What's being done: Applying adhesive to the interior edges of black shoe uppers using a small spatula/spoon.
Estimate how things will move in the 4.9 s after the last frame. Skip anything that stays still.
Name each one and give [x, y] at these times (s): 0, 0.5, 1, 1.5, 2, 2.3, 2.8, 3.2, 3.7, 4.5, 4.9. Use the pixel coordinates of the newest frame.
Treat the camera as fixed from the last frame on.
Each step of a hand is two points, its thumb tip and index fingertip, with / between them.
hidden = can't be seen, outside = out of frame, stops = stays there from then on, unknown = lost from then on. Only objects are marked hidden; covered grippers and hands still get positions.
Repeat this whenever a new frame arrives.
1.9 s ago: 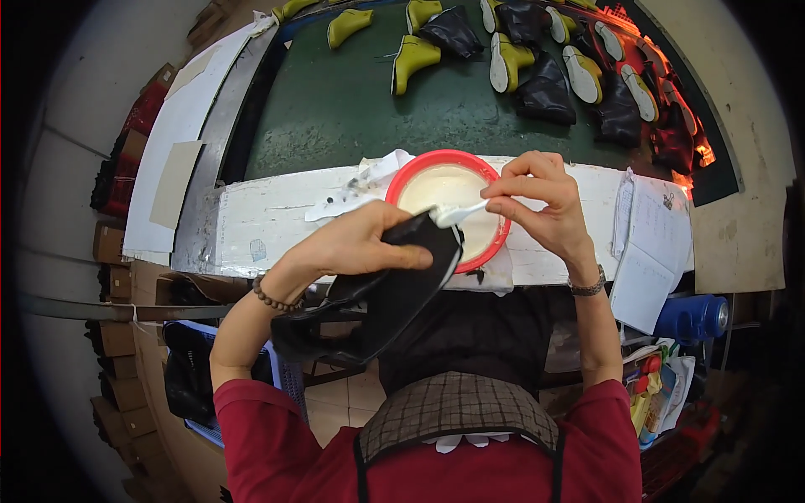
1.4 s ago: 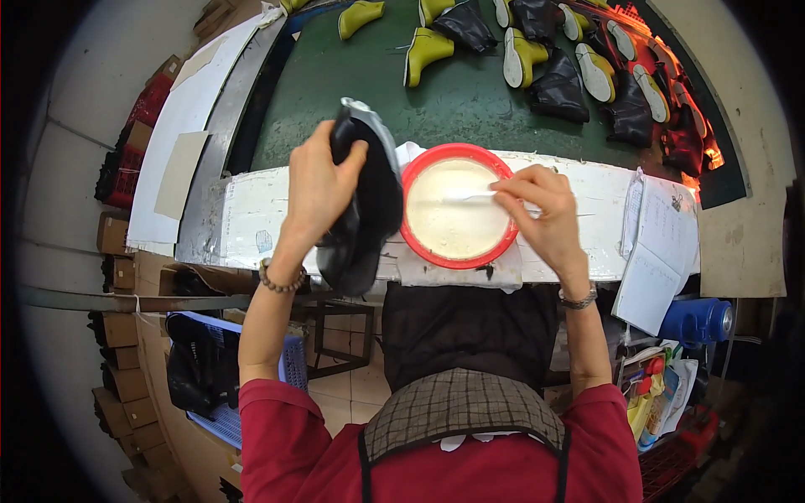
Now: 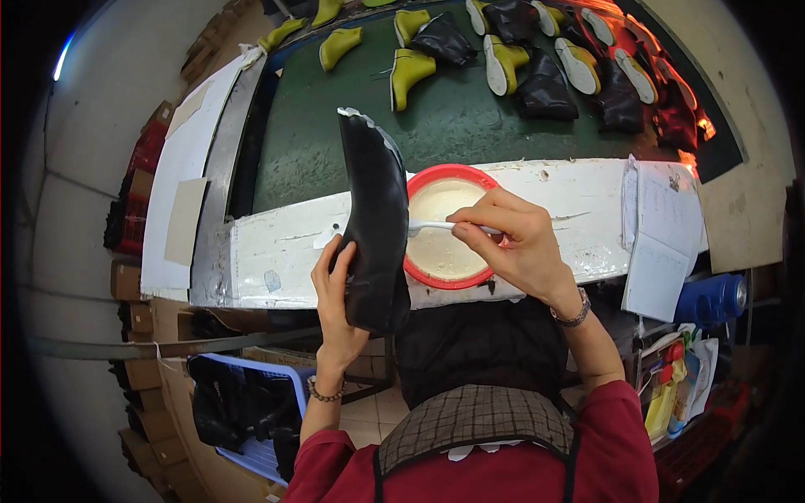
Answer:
small white glue brush: [443, 225] [444, 207] [436, 225] [441, 228] [426, 256] [494, 213] [455, 211] [484, 237] [464, 217] [473, 216] [439, 216]
black boot upper: [375, 224] [375, 207] [372, 186] [376, 178] [355, 170] [325, 219] [380, 277] [357, 265] [358, 279] [383, 280] [425, 297]
left hand: [379, 291]/[349, 245] [380, 277]/[348, 230] [373, 251]/[340, 206] [376, 242]/[342, 201] [363, 225]/[329, 195] [311, 290]/[312, 267] [301, 333]/[328, 282] [294, 332]/[310, 282] [296, 338]/[306, 294] [316, 341]/[342, 292] [343, 338]/[373, 291]
right hand: [464, 226]/[465, 217] [468, 210]/[471, 194] [467, 223]/[464, 207] [466, 237]/[464, 221] [456, 260]/[455, 251] [509, 208]/[512, 201] [483, 212]/[478, 197] [500, 236]/[498, 224] [480, 220]/[477, 211] [491, 217]/[489, 203] [471, 208]/[465, 196]

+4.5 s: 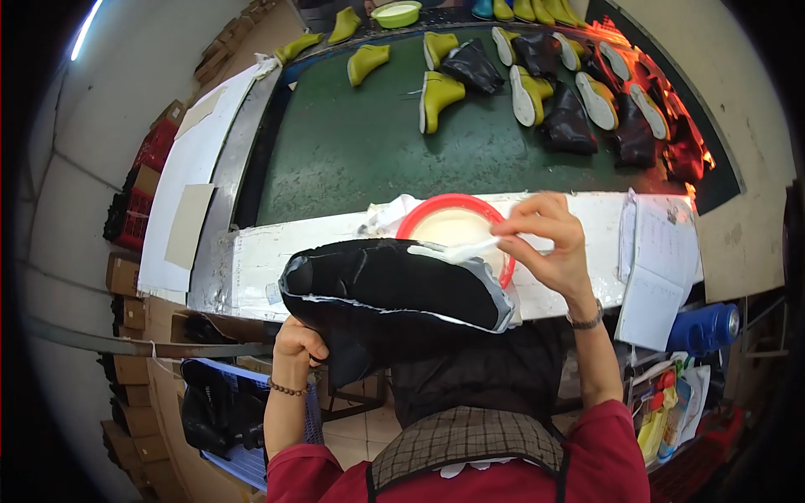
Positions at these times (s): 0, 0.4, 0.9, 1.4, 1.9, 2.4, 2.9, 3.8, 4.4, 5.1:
small white glue brush: [481, 245] [449, 244] [413, 242] [415, 229] [555, 186] [563, 178] [564, 189] [507, 267] [460, 251] [476, 240]
black boot upper: [387, 302] [426, 321] [439, 329] [436, 320] [433, 171] [498, 130] [504, 141] stops
black boot upper: hidden hidden hidden hidden hidden [195, 400] [202, 415] [347, 270] [377, 341] [341, 253]
left hand: [317, 356]/[345, 310] [343, 356]/[376, 311] [356, 364]/[399, 316] [358, 352]/[388, 303] [395, 219]/[401, 191] [471, 166]/[464, 139] [218, 402]/[195, 393] [369, 272]/[349, 224] [391, 313]/[392, 289] [315, 229]/[300, 219]
right hand: [498, 247]/[497, 234] [480, 238]/[475, 226] [443, 232]/[439, 220] [437, 225]/[434, 213] [555, 199]/[550, 203] [562, 193]/[556, 197] [571, 199]/[562, 208] [522, 269]/[527, 268] [490, 244]/[485, 232] [495, 250]/[498, 240]

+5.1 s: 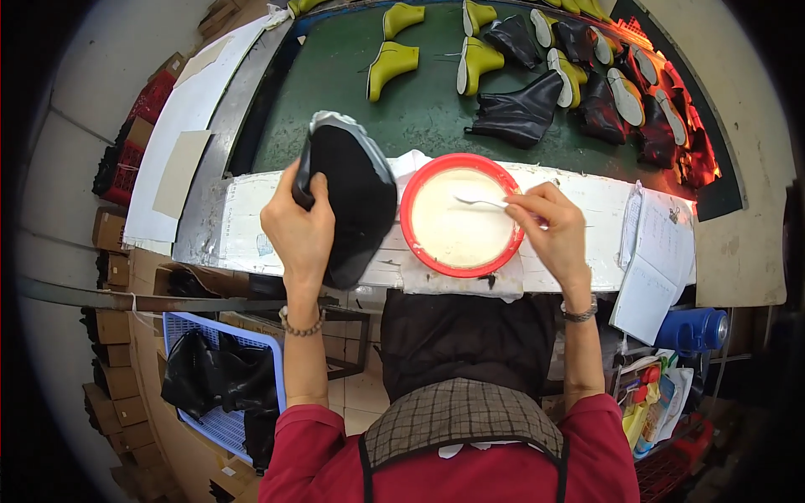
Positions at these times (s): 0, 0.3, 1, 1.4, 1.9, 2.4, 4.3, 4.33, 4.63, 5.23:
small white glue brush: [488, 202] [510, 224] [524, 206] [469, 224] [480, 206] [459, 252] [504, 206] [510, 213] [494, 204] [468, 200]
black boot upper: [348, 199] [347, 203] [339, 200] [400, 198] [406, 180] [395, 148] [394, 246] [396, 247] [417, 266] [435, 287]
left hand: [321, 174]/[305, 162] [366, 241]/[314, 175] [320, 263]/[317, 213] [379, 271]/[359, 218] [391, 252]/[348, 199] [381, 207]/[348, 169] [325, 311]/[347, 250] [324, 309]/[345, 248] [334, 316]/[361, 255] [341, 330]/[380, 264]
right hand: [506, 215]/[510, 206] [531, 228]/[536, 226] [539, 223]/[542, 218] [487, 232]/[490, 225] [502, 212]/[508, 199] [484, 261]/[488, 249] [526, 211]/[530, 206] [528, 211]/[533, 207] [517, 207]/[522, 192] [495, 202]/[493, 193]

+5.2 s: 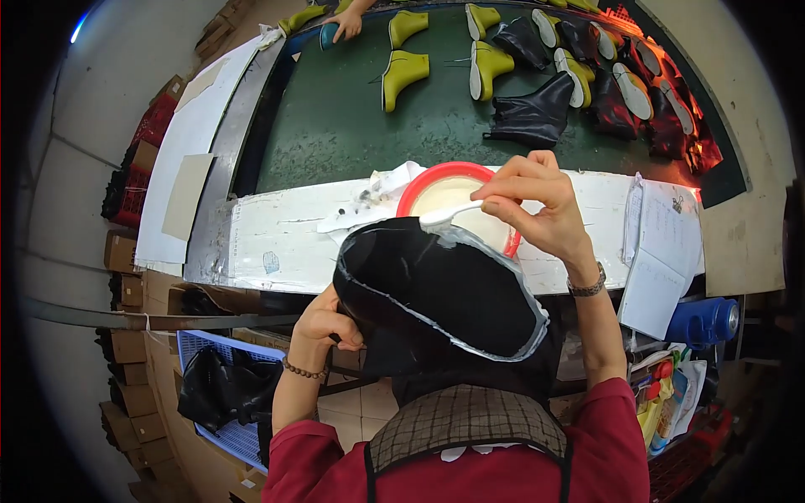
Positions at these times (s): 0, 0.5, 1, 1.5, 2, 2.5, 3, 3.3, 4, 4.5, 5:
small white glue brush: [458, 209] [429, 230] [486, 205] [560, 162] [559, 158] [550, 165] [554, 140] [546, 150] [506, 235] [493, 217] [465, 234]
black boot upper: [434, 296] [466, 317] [417, 261] [429, 100] [458, 115] stops
black boot upper: hidden hidden hidden hidden [193, 412] [203, 391] [160, 396] [288, 226] [329, 218] [371, 285] [372, 260]
left hand: [345, 341]/[381, 275] [376, 349]/[422, 295] [343, 323]/[375, 263] [413, 124]/[406, 94] [312, 186]/[298, 166] [196, 407]/[180, 423] [187, 409]/[176, 415] [273, 288]/[254, 268] [349, 219]/[308, 172] [378, 282]/[381, 257] [356, 235]/[355, 226]
right hand: [485, 209]/[482, 200] [460, 218]/[456, 203] [501, 201]/[499, 190] [560, 181]/[555, 179] [560, 171]/[555, 171] [551, 182]/[546, 181] [551, 152]/[546, 156] [550, 167]/[545, 165] [522, 236]/[526, 232] [513, 213]/[508, 197] [484, 239]/[481, 224]

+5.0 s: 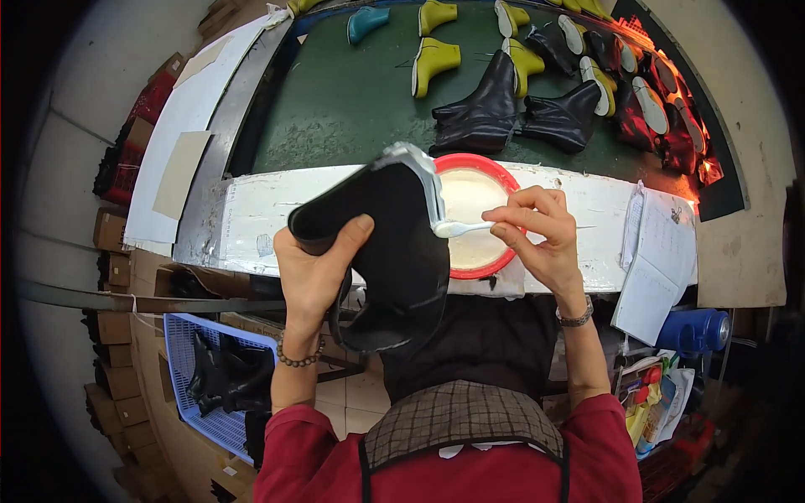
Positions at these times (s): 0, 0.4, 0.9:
small white glue brush: [473, 226] [494, 206] [513, 207]
black boot upper: [384, 245] [351, 195] [345, 212]
left hand: [365, 219]/[363, 210] [333, 178]/[317, 170] [351, 274]/[322, 205]
right hand: [492, 233]/[490, 217] [512, 218]/[514, 207] [531, 217]/[536, 214]

